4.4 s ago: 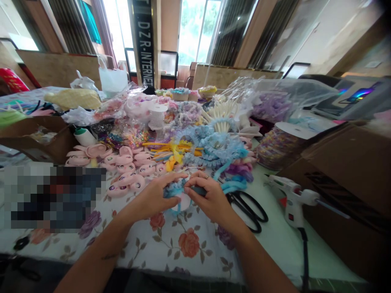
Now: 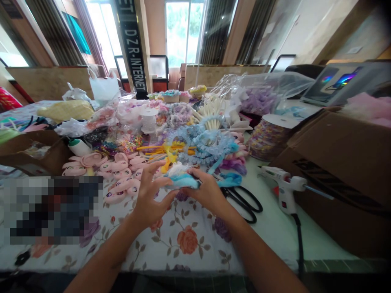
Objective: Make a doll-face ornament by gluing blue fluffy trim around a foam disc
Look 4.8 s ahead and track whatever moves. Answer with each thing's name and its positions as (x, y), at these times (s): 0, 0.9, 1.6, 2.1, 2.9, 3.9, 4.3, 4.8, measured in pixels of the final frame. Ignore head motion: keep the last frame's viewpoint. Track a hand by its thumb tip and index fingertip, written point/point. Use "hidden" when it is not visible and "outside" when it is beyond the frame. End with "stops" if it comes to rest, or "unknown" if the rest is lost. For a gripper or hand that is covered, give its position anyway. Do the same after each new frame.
white foam disc ornament: (180, 175) (175, 172) (177, 173) (179, 173) (179, 179) (177, 178) (186, 181) (184, 183)
blue fluffy trim strand: (225, 181) (227, 181) (227, 191) (227, 191) (186, 204) (189, 207) (194, 205) (193, 203)
left hand: (175, 187)/(174, 182) (170, 181)/(175, 167) (172, 181)/(173, 176) (172, 183)/(176, 170) (172, 190)/(181, 171) (175, 188)/(180, 185) (175, 187)/(184, 179) (176, 188)/(177, 181)
right hand: (182, 188)/(183, 178) (186, 177)/(187, 180) (185, 186)/(177, 188) (184, 193)/(180, 189) (185, 180)/(182, 183) (183, 172)/(183, 179) (200, 176)/(196, 177) (186, 189)/(184, 181)

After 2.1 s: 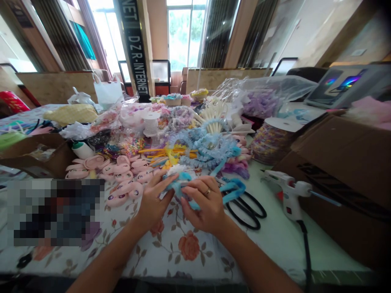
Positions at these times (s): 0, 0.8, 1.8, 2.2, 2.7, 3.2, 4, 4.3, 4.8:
white foam disc ornament: (181, 177) (180, 183) (178, 182) (187, 185) (185, 187) (185, 192) (185, 194) stops
blue fluffy trim strand: (229, 196) (187, 209) (190, 211) (195, 210) (195, 208) (194, 212) (197, 214) stops
left hand: (173, 186)/(178, 174) (174, 194)/(183, 175) (176, 192)/(181, 189) (177, 192)/(186, 183) (177, 192)/(178, 185) (181, 198)/(190, 187) (183, 201)/(187, 180) (185, 204)/(192, 192) (183, 205)/(192, 186)
right hand: (185, 198)/(181, 193) (187, 184)/(183, 187) (185, 176)/(184, 183) (201, 181)/(198, 181) (187, 194)/(186, 185) (189, 197)/(188, 188) (190, 200)/(187, 192) (190, 201)/(186, 193) (192, 202)/(189, 194)

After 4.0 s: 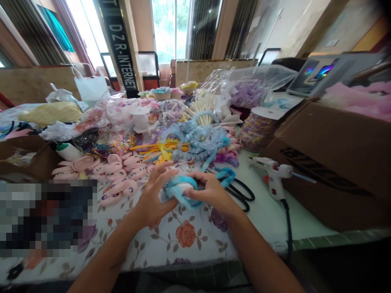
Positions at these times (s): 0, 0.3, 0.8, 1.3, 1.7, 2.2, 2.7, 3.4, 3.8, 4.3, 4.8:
white foam disc ornament: (179, 186) (180, 186) (181, 187) (180, 186) (180, 186) (182, 185) (177, 183) (173, 174) (173, 173) stops
blue fluffy trim strand: (191, 203) (192, 205) (193, 205) (192, 204) (192, 205) (192, 204) (188, 198) (217, 185) (218, 185) (220, 181) (223, 180)
left hand: (177, 193)/(180, 172) (180, 195)/(186, 183) (177, 196)/(186, 178) (178, 194)/(177, 173) (180, 194)/(183, 183) (179, 195)/(183, 177) (173, 191)/(178, 175) (168, 183)/(170, 176) (166, 183)/(170, 173) (166, 185)/(171, 173) (166, 186)/(171, 176)
right hand: (184, 191)/(181, 183) (184, 192)/(180, 185) (186, 193)/(183, 186) (184, 191)/(183, 185) (186, 191)/(182, 184) (186, 191)/(184, 182) (186, 185)/(186, 172) (181, 187)/(176, 182) (184, 187)/(177, 184) (179, 182)/(177, 182) (178, 176)/(186, 178)

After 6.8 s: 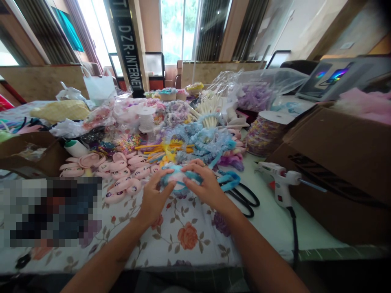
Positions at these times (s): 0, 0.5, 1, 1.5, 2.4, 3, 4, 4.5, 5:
white foam disc ornament: (177, 177) (175, 171) (174, 170) (177, 173) (178, 172) (179, 171) (179, 175) (180, 174) (179, 185)
left hand: (174, 179)/(172, 171) (172, 183)/(175, 175) (170, 179)/(174, 171) (172, 183)/(177, 175) (177, 188)/(186, 177) (175, 186)/(181, 174) (175, 187)/(181, 174) (177, 187)/(183, 174) (172, 177)/(173, 176)
right hand: (185, 178)/(181, 172) (183, 183)/(181, 176) (181, 180)/(177, 174) (184, 181)/(177, 173) (183, 181)/(179, 170) (182, 178)/(182, 167) (177, 184)/(181, 167) (180, 184)/(183, 168) (177, 189)/(181, 168)

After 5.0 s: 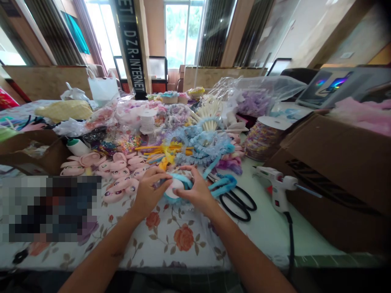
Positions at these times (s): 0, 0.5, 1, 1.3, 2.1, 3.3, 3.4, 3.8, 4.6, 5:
white foam disc ornament: (177, 186) (178, 184) (178, 180) (179, 180) (177, 180) (178, 175) (178, 175) (178, 174) (174, 175) (178, 183)
left hand: (171, 178)/(172, 177) (171, 181)/(178, 178) (174, 187)/(183, 182) (173, 184)/(181, 180) (169, 180)/(175, 176) (167, 180)/(174, 172) (167, 180)/(172, 171) (169, 182)/(174, 172) (173, 192)/(186, 182) (177, 189)/(179, 171)
right hand: (175, 190)/(180, 170) (176, 189)/(178, 169) (175, 187)/(178, 169) (175, 187)/(179, 168) (176, 186)/(178, 168) (178, 181)/(182, 164) (179, 180)/(182, 163) (178, 182)/(181, 165) (179, 183)/(179, 164) (184, 189)/(176, 164)

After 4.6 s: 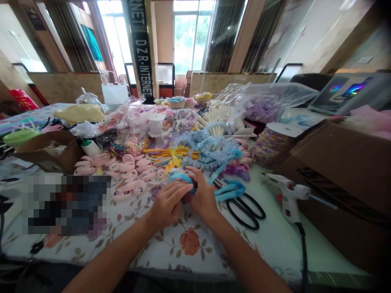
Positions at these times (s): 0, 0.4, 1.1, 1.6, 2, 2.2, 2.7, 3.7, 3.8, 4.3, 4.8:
white foam disc ornament: (181, 178) (185, 186) (183, 177) (175, 173) (178, 177) (181, 180) (189, 185) (192, 192) (192, 192) (185, 187) (189, 193)
blue fluffy trim strand: (226, 195) (230, 194) (233, 192) (186, 189) (168, 209) (176, 225) (183, 249) (185, 246) (186, 246) (185, 245) (183, 249)
left hand: (180, 195)/(193, 185) (184, 192)/(186, 175) (170, 182)/(175, 168) (167, 177)/(165, 161) (173, 181)/(168, 169) (175, 184)/(177, 177) (182, 191)/(190, 183) (187, 194)/(190, 178) (188, 196)/(189, 178) (178, 190)/(180, 175) (186, 196)/(185, 181)
right hand: (186, 187)/(186, 168) (190, 193)/(184, 167) (199, 181)/(194, 171) (183, 189)/(181, 186) (170, 219)/(174, 223) (176, 225)/(183, 220) (199, 193)/(190, 180) (193, 194)/(195, 181) (194, 194)/(196, 181) (193, 198)/(201, 174) (205, 188)/(198, 176)

